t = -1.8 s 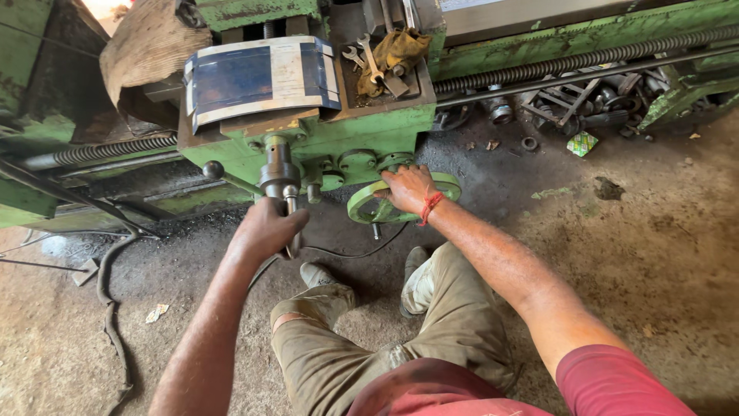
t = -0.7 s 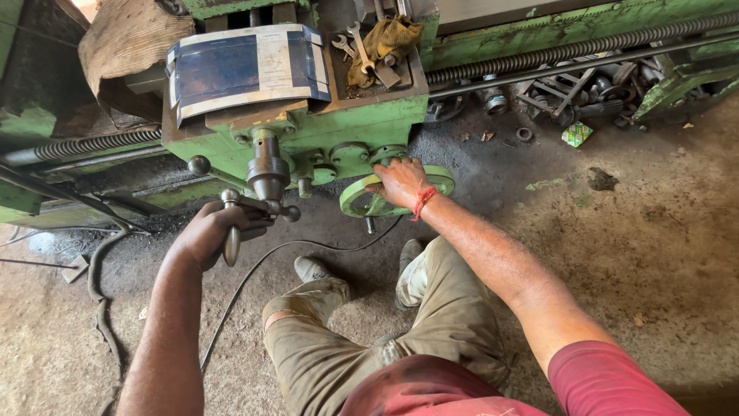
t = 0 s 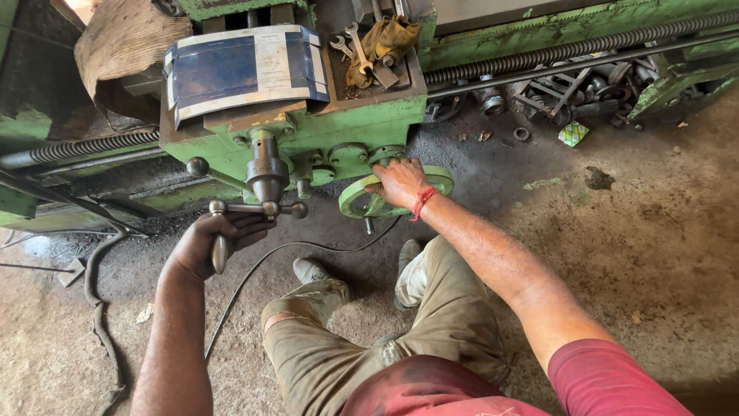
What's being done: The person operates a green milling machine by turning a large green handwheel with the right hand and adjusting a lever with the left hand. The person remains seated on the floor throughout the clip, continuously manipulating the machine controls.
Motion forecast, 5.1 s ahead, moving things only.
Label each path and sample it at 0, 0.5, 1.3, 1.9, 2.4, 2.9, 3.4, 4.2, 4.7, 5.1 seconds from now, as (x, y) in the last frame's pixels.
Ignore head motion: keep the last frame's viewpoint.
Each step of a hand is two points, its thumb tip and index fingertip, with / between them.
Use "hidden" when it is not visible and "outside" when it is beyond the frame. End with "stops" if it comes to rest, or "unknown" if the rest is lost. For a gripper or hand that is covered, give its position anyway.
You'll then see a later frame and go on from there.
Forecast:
steel ball crank handle: (248, 211) (255, 210) (265, 208) (277, 203) (285, 199) (286, 204) (275, 207) (288, 213) (298, 205) (297, 204)
left hand: (228, 232)/(262, 210) (236, 226)/(265, 208) (250, 227)/(272, 205) (283, 211)/(242, 200) (286, 207)/(269, 214) (292, 205)/(285, 212) (287, 213)/(291, 209) (288, 207)/(314, 206) (294, 199)/(331, 199) (291, 195)/(336, 196)

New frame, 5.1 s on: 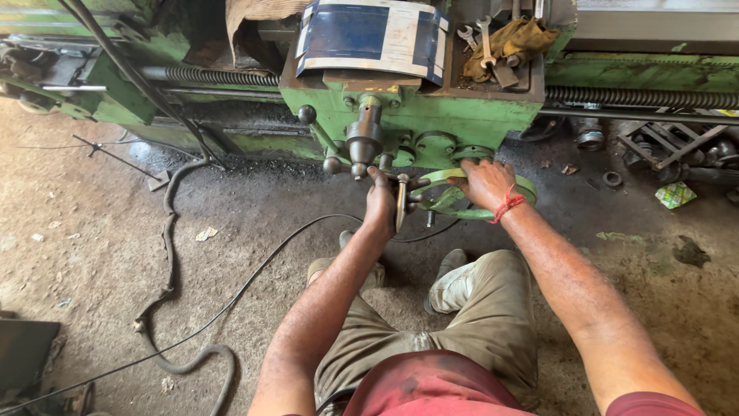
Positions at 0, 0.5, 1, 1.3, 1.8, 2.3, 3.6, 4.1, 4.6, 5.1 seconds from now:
steel ball crank handle: (372, 174) (373, 173) (373, 171) (370, 170) (375, 168) (366, 168) (350, 160) (349, 159) (343, 159) (352, 161)
left hand: (369, 165)/(409, 177) (366, 161)/(417, 168) (377, 151)/(403, 163) (411, 160)/(403, 171) (388, 176)/(369, 169) (376, 168)/(364, 170) (352, 156)/(356, 170) (341, 154)/(358, 155) (334, 157)/(356, 158) (335, 159)/(350, 154)

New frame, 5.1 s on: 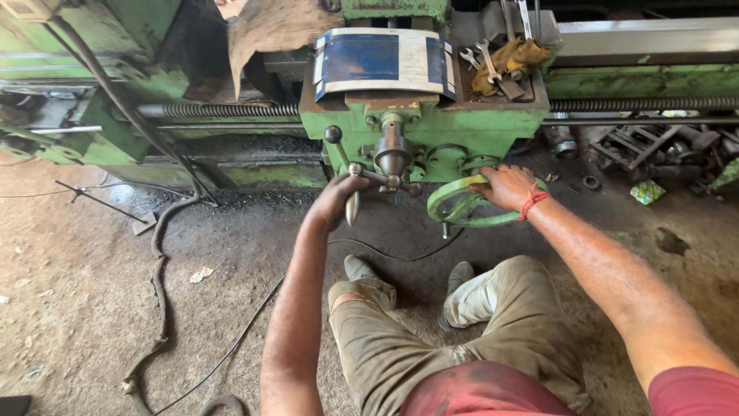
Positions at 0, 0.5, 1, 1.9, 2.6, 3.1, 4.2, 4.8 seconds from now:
steel ball crank handle: (379, 180) (387, 182) (389, 183) (390, 183) (393, 180) (390, 180) (392, 189) (403, 186)
left hand: (364, 179)/(374, 175) (398, 199)/(376, 181) (398, 197)/(376, 184) (403, 194)/(383, 195) (399, 190)/(389, 188) (396, 190)/(380, 185) (384, 190)/(396, 186) (381, 193)/(423, 190)

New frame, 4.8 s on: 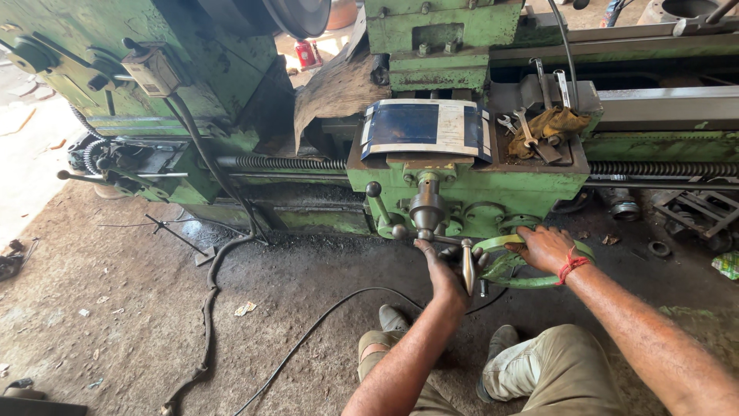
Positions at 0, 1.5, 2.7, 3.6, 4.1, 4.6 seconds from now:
steel ball crank handle: (439, 239) (440, 237) (410, 238) (411, 243) stops
left hand: (417, 244)/(458, 245) (462, 234)/(450, 242) (400, 239)/(412, 242) (388, 252)/(413, 244) (391, 250)/(392, 245) (409, 251)/(386, 258)

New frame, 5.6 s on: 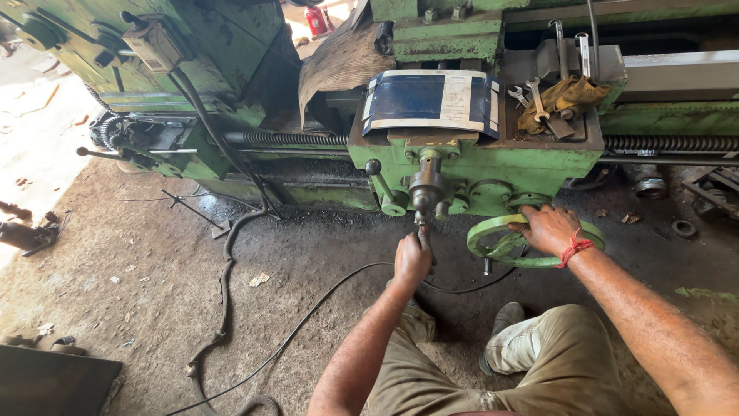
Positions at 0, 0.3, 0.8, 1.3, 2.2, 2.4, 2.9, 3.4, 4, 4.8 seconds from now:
steel ball crank handle: (421, 220) (421, 221) (430, 221) (433, 219) (435, 212) (435, 214) (433, 213) (418, 208) (408, 210) (414, 213)
left hand: (424, 227)/(427, 252) (428, 224)/(438, 242) (430, 221)/(465, 244) (431, 216)/(475, 233) (476, 220)/(479, 223) (466, 213)/(465, 219) (449, 220)/(426, 227) (423, 212)/(417, 212) (396, 213)/(410, 209) (394, 220)/(413, 211)

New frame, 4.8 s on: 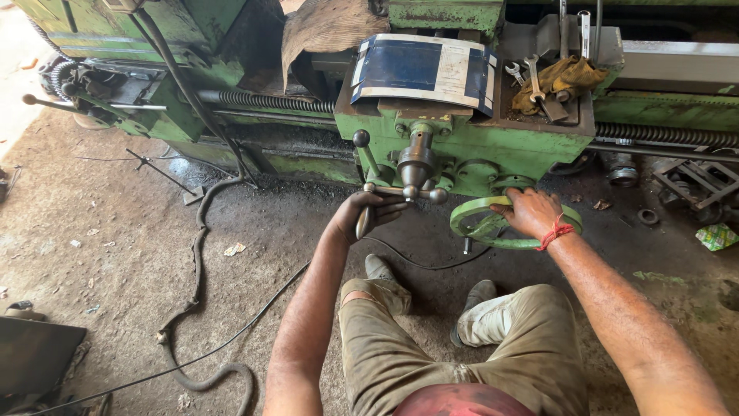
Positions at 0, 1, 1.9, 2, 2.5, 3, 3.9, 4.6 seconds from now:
steel ball crank handle: (398, 193) (422, 193) (410, 197) (407, 197) (412, 203) (416, 202) (419, 205) (390, 195)
left hand: (378, 200)/(398, 191) (411, 210)/(404, 219) (421, 201)/(423, 215) (422, 199)/(426, 219) (417, 197)/(449, 214) (456, 201)/(464, 212) (442, 213)/(431, 209) (398, 197)/(395, 195)
right hand: (492, 210)/(509, 199) (491, 203)/(515, 201) (490, 210)/(506, 197) (488, 210)/(505, 199) (481, 213)/(499, 202) (475, 215)/(490, 204) stops

